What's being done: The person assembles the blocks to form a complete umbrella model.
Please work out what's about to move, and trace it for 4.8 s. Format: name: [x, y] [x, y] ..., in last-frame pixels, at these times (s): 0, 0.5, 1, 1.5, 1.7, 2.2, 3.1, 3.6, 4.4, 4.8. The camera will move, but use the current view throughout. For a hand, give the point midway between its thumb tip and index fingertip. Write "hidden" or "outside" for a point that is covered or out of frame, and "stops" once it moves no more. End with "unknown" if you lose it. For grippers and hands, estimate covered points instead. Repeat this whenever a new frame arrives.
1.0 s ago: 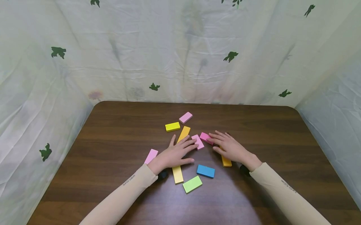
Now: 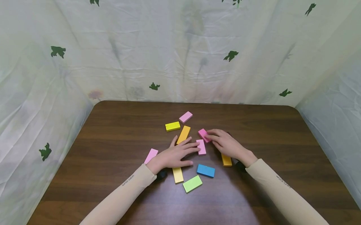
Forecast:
right hand: [203, 140] [202, 141] [199, 143] [200, 145] [200, 144] [202, 144] [203, 147] [205, 160] [205, 171] [203, 173]

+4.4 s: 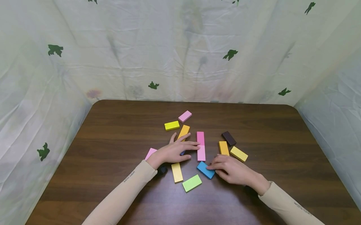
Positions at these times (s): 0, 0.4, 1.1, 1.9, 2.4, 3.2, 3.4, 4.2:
right hand: [205, 170] [202, 172] [198, 174] [196, 171] [196, 172] [196, 172] [195, 174] [190, 187]

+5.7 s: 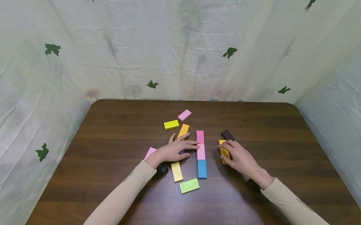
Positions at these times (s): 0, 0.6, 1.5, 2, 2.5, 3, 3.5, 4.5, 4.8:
long orange block: [224, 152] [222, 151] [219, 149] [219, 147] [218, 143] [217, 138] [215, 133] [210, 128] [209, 128]
right hand: [214, 153] [213, 153] [211, 152] [213, 150] [213, 146] [212, 141] [210, 135] [206, 129] [205, 129]

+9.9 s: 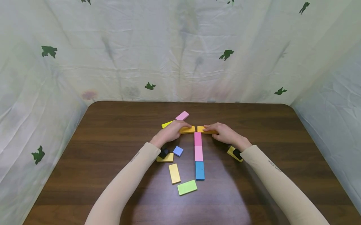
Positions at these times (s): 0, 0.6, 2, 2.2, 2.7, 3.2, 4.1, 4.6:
left hand: [180, 129] [183, 129] [189, 134] stops
right hand: [203, 132] [203, 132] [203, 132] [203, 131] [212, 129] [218, 136] [221, 136] [221, 133]

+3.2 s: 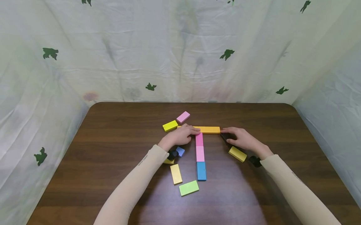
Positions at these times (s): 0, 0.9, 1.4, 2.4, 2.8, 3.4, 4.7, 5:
dark brown block: [227, 138] [230, 136] [228, 133] [224, 125] stops
right hand: [219, 136] [222, 136] [222, 133] [218, 125] [217, 125] [217, 125] [222, 140] [224, 146]

